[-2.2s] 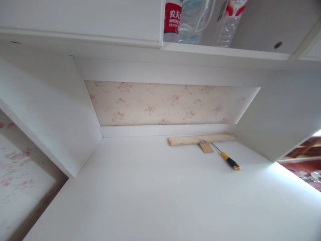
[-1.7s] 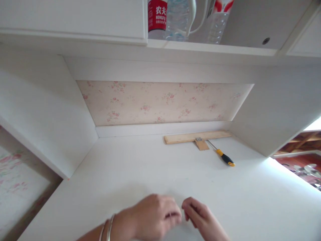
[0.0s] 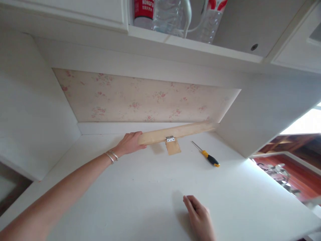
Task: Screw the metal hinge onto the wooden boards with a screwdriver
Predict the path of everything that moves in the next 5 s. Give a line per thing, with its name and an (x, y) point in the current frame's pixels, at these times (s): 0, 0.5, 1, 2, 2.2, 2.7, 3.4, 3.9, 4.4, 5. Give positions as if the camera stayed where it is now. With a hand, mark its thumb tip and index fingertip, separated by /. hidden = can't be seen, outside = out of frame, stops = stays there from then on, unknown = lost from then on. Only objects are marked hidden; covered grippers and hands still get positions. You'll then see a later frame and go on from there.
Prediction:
wooden boards joined by a metal hinge: (170, 135) (138, 159) (136, 163) (139, 155) stops
yellow and black screwdriver: (207, 155) (207, 155) (207, 155) (207, 155) (207, 155) (207, 155) (197, 160) (150, 152) (146, 148) (148, 150)
left hand: (146, 147)/(143, 136) (99, 181)/(97, 162) (99, 179)/(101, 161) (118, 164)/(120, 159) (124, 165)/(125, 164) (132, 162)/(134, 163) (133, 167)/(135, 168) stops
right hand: (185, 199)/(184, 207) (180, 203)/(179, 206) (178, 203)/(178, 206) (182, 195)/(183, 204) (197, 175)/(196, 180) (208, 158)/(219, 157) (203, 155)/(202, 160) (150, 143)/(154, 144) (145, 139)/(150, 141) (144, 142)/(150, 143)

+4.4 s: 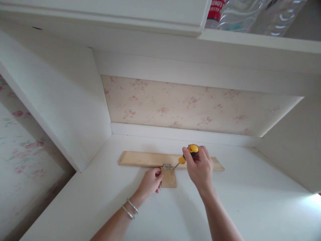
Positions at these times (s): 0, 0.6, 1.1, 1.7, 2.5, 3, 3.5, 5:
yellow and black screwdriver: (184, 158) (188, 162) (180, 159) (178, 161) (181, 159) (180, 158) (180, 159) (178, 162)
left hand: (164, 175)/(165, 176) (165, 176)/(166, 176) (164, 175)/(165, 176) (164, 173)/(164, 177) (165, 168)/(164, 176) stops
right hand: (185, 149)/(189, 151) (186, 152)/(190, 154) (183, 152)/(186, 152) (180, 155)/(182, 151) (186, 151)/(189, 151) (185, 152)/(187, 152) (185, 153)/(187, 152) (184, 156)/(184, 151)

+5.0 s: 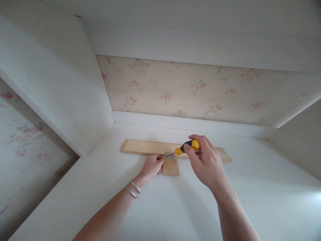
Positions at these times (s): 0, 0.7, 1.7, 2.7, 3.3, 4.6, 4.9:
right hand: (187, 145)/(188, 139) (186, 145)/(189, 138) (184, 147)/(186, 141) (187, 149)/(189, 141) stops

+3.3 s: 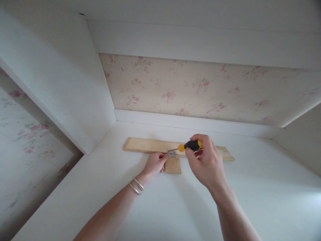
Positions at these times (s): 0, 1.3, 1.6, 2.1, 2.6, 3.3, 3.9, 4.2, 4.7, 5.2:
right hand: (189, 148)/(192, 141) (188, 149)/(188, 142) (188, 149)/(189, 142) (188, 149)/(188, 142) (189, 149)/(189, 141) (189, 150)/(189, 143) (184, 148)/(188, 144) stops

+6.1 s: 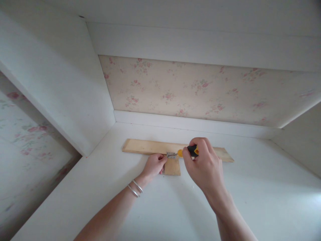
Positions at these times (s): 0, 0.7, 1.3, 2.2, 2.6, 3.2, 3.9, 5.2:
yellow and black screwdriver: (182, 153) (180, 156) (181, 156) (180, 154) (181, 154) (172, 140) stops
right hand: (188, 148)/(191, 146) (184, 156)/(185, 155) (178, 155)/(182, 153) (184, 150)/(187, 145) (184, 150)/(188, 144) (169, 132)/(180, 131) (166, 132)/(177, 131) (170, 134)/(172, 131)

